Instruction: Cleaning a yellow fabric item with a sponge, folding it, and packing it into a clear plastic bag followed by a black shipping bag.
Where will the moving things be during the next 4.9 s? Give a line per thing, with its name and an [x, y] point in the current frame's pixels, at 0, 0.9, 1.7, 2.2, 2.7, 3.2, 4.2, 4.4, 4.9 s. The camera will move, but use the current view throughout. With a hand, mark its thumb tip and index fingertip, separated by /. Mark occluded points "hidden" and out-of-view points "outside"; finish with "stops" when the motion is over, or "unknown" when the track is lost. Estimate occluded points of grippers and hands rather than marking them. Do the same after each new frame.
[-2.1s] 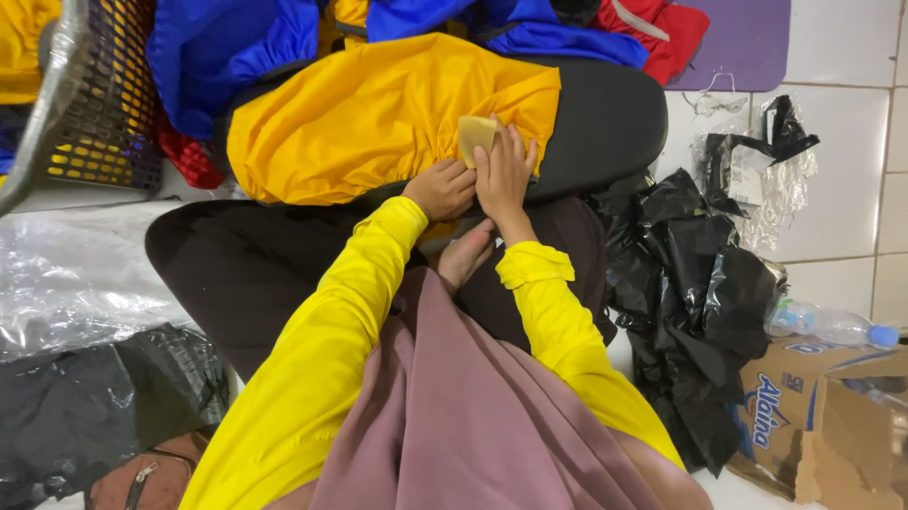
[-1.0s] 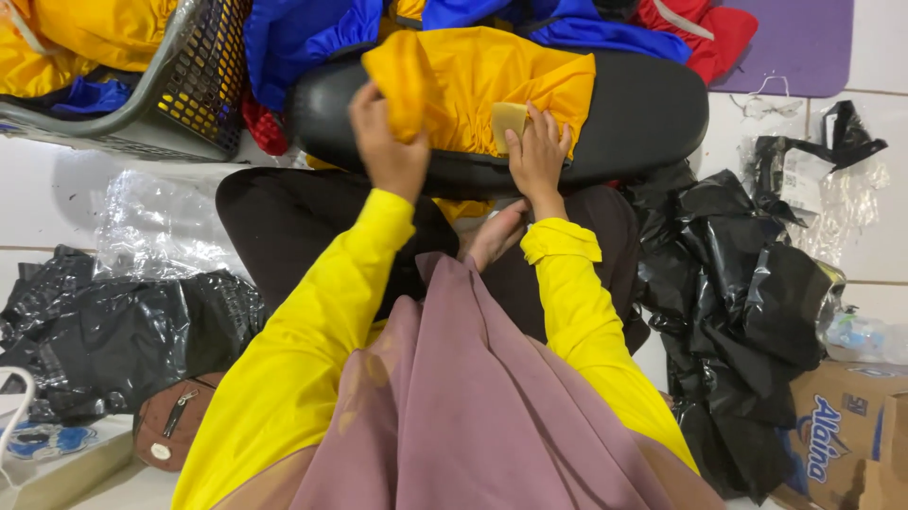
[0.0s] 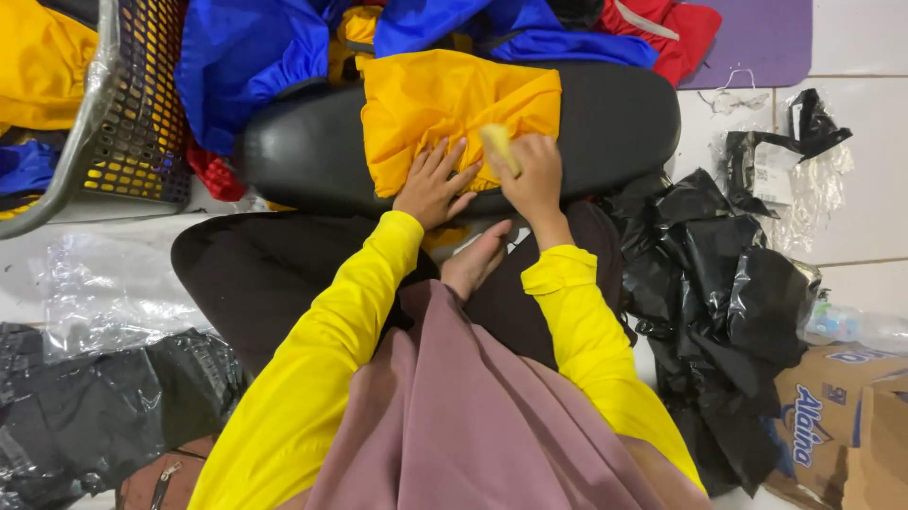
yellow fabric cover: [457, 116] [461, 118] [459, 117] [479, 114] [458, 118] [458, 116] [424, 117] [427, 113] [408, 126]
small yellow sponge: [499, 147] [671, 118] [599, 113] [414, 27] [606, 135] [529, 152] [486, 129] [523, 122] [477, 186]
left hand: [477, 194]/[484, 163] [480, 192]/[477, 164] [480, 193]/[476, 165] [475, 192]/[474, 161] [479, 194]/[476, 164] [475, 193]/[478, 164] [476, 214]/[487, 198] [500, 187]/[508, 157] [435, 220]/[433, 194]
right hand: [501, 152]/[516, 154] [662, 115]/[663, 136] [586, 129]/[607, 128] [411, 42]/[423, 37] [599, 140]/[607, 151] [526, 159]/[544, 164] [483, 129]/[469, 126] [534, 121]/[506, 128] [494, 176]/[487, 168]

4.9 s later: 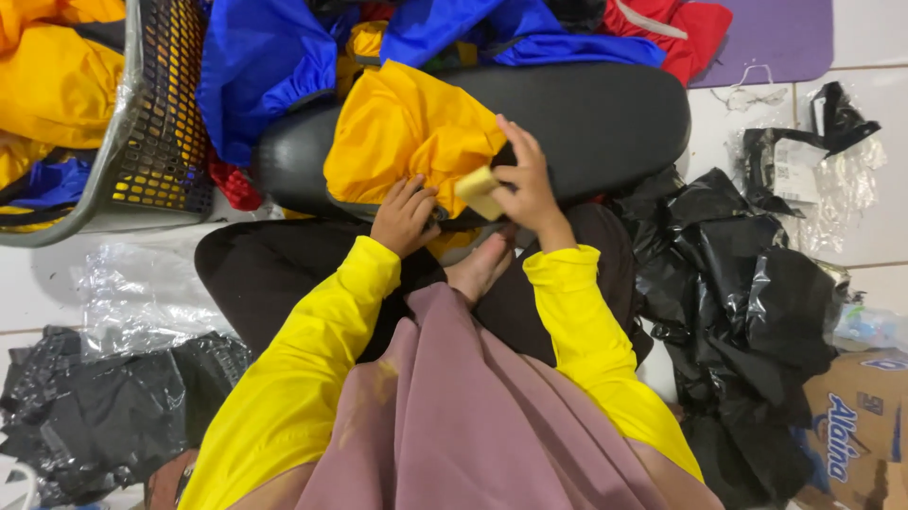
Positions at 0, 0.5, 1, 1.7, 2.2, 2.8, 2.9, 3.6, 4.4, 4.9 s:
yellow fabric cover: [411, 135] [404, 153] [410, 168] [406, 163] [414, 155] [418, 154] [425, 150] [421, 144] [429, 129] [411, 143]
small yellow sponge: [480, 191] [614, 129] [570, 101] [570, 101] [570, 101] [570, 101] [570, 101] [570, 101] [376, 157] [468, 121]
left hand: [442, 225]/[438, 200] [398, 225]/[396, 224] [426, 244]/[411, 231] [350, 146]/[327, 134] [397, 183]/[368, 133] [402, 193]/[366, 136] [400, 190]/[364, 137] [389, 177]/[358, 135] [356, 162]/[353, 130] [366, 162]/[359, 134]
right hand: [496, 181]/[489, 174] [612, 135]/[607, 138] [494, 149]/[518, 126] [461, 148]/[460, 150] [479, 118]/[485, 136] [452, 93]/[469, 108] [479, 73]/[489, 98] [513, 125]/[509, 132] [394, 156]/[388, 141] [467, 116]/[468, 101]

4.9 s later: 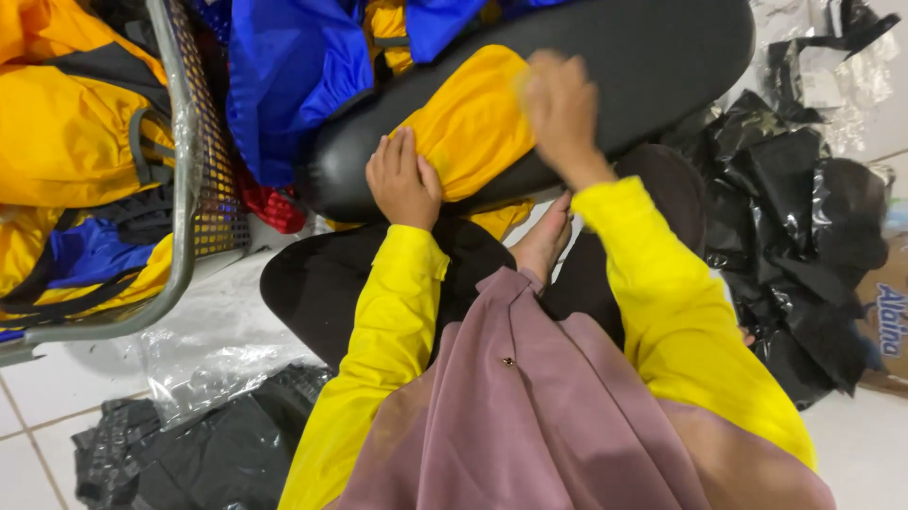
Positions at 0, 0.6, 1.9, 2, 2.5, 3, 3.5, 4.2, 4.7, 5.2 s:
yellow fabric cover: [468, 125] [487, 114] [488, 45] [496, 29] [510, 88] [489, 105] [483, 109] [480, 133] [452, 111] [444, 110]
small yellow sponge: [531, 88] [560, 56] [592, 16] [610, 8] [468, 77] [520, 53] [601, 59] [600, 89] stops
left hand: [421, 155]/[410, 126] [436, 160]/[430, 131] [443, 131]/[433, 113] [446, 112]/[444, 107] [481, 167]/[478, 163] [479, 160]/[483, 150] [427, 141]/[440, 134] [490, 165]/[501, 143] [426, 110]/[430, 119] [485, 156]/[476, 117]
right hand: [531, 83]/[528, 66] [558, 51]/[562, 48] [592, 19]/outside [613, 6]/outside [488, 78]/[483, 57] [520, 64]/[518, 57] [584, 66]/[602, 34] [526, 117]/[515, 71] [477, 108]/[474, 95] [467, 82]/[481, 111]

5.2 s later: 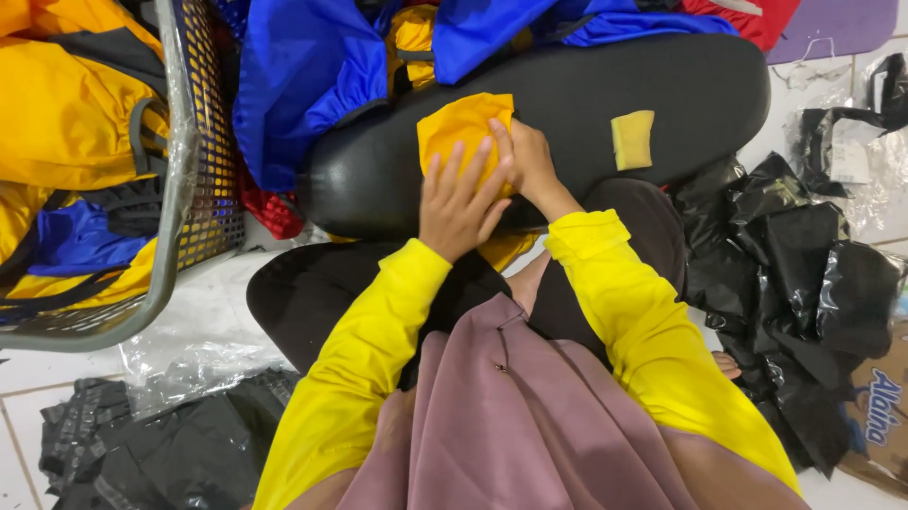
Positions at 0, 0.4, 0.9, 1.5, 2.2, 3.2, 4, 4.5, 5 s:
yellow fabric cover: [465, 142] [469, 144] [464, 153] [446, 191] [459, 196] [462, 222] [455, 228] [470, 296] [435, 327]
clear plastic bag: hidden hidden hidden [194, 347] [194, 347] [231, 327] [346, 301] [340, 294] [329, 303]
left hand: [501, 198]/[498, 158] [497, 183]/[483, 136] [492, 192]/[473, 138] [282, 378]/[258, 367] [304, 349]/[272, 331] [249, 362]/[247, 347] [366, 323]/[370, 327] [386, 313]/[376, 293] [404, 319]/[401, 295]
right hand: [494, 115]/[504, 144] [492, 122]/[497, 86] [460, 149]/[450, 109] [450, 167]/[448, 135] [452, 179]/[480, 137] [458, 197]/[475, 173] [457, 207]/[471, 180] [465, 258]/[474, 226] [419, 312]/[426, 266]

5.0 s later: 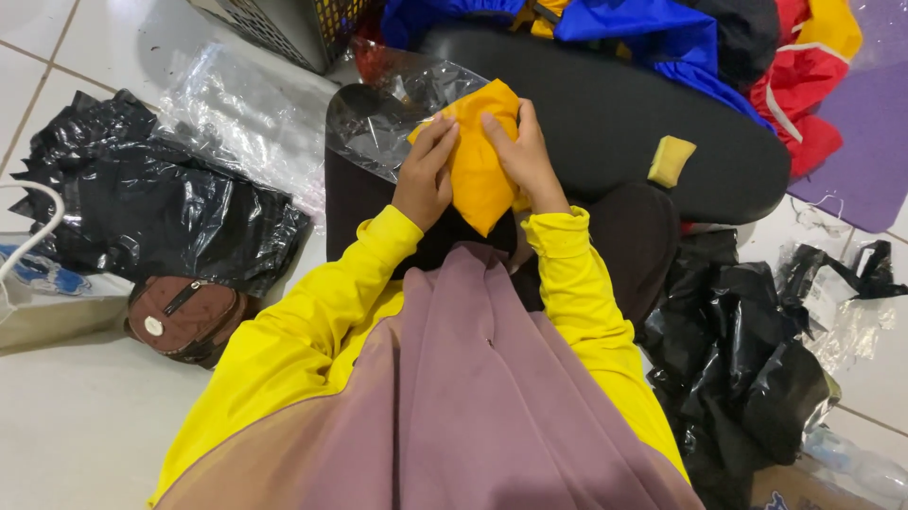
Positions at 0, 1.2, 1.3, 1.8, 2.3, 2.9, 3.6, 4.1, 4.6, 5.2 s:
yellow fabric cover: [475, 153] [455, 138] [449, 127] [531, 103] [533, 118] [534, 76] [535, 75] [535, 75] [535, 75] [540, 81]
clear plastic bag: [397, 111] [427, 56] [407, 58] [497, 59] [528, 102] [527, 113] [536, 120] [530, 123] [522, 118] [529, 122]
left hand: [445, 156]/[462, 122] [438, 123]/[422, 114] [428, 113]/[413, 103] [538, 156]/[522, 132] [512, 193]/[505, 181] [503, 205]/[501, 192] [506, 207]/[490, 141] [490, 149]/[505, 143] [488, 143]/[488, 142] [488, 149]/[489, 149]
right hand: [478, 120]/[495, 109] [494, 106]/[493, 111] [501, 126]/[487, 92] [546, 146]/[569, 119] [545, 146]/[557, 139] [568, 99]/[559, 81] [560, 196]/[546, 178] [581, 167]/[593, 126] [588, 156]/[593, 150] [586, 162]/[585, 164]

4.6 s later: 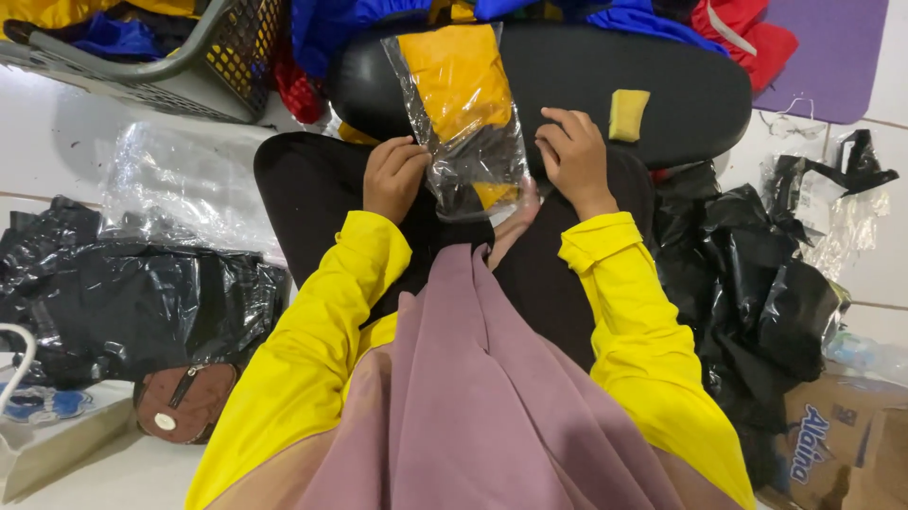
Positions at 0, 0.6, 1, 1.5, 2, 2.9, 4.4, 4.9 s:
yellow fabric cover: [455, 79] [464, 84] [471, 85] [474, 74] [468, 86] [462, 79] [464, 93] [506, 110]
clear plastic bag: [460, 122] [467, 123] [475, 125] [478, 104] [465, 89] [465, 82] [472, 93] [506, 106]
left hand: [431, 158]/[431, 158] [433, 165]/[434, 165] [444, 175]/[453, 160] [436, 152]/[447, 140] [418, 114]/[430, 112] [423, 99]/[432, 106] [251, 289]/[202, 268] [191, 309]/[162, 324]
right hand: [536, 142]/[538, 135] [535, 148]/[535, 150] [529, 154]/[528, 154] [563, 99]/[543, 109] [523, 87]/[519, 96] [445, 92]/[451, 46] [455, 90]/[460, 52] [499, 96]/[534, 88]

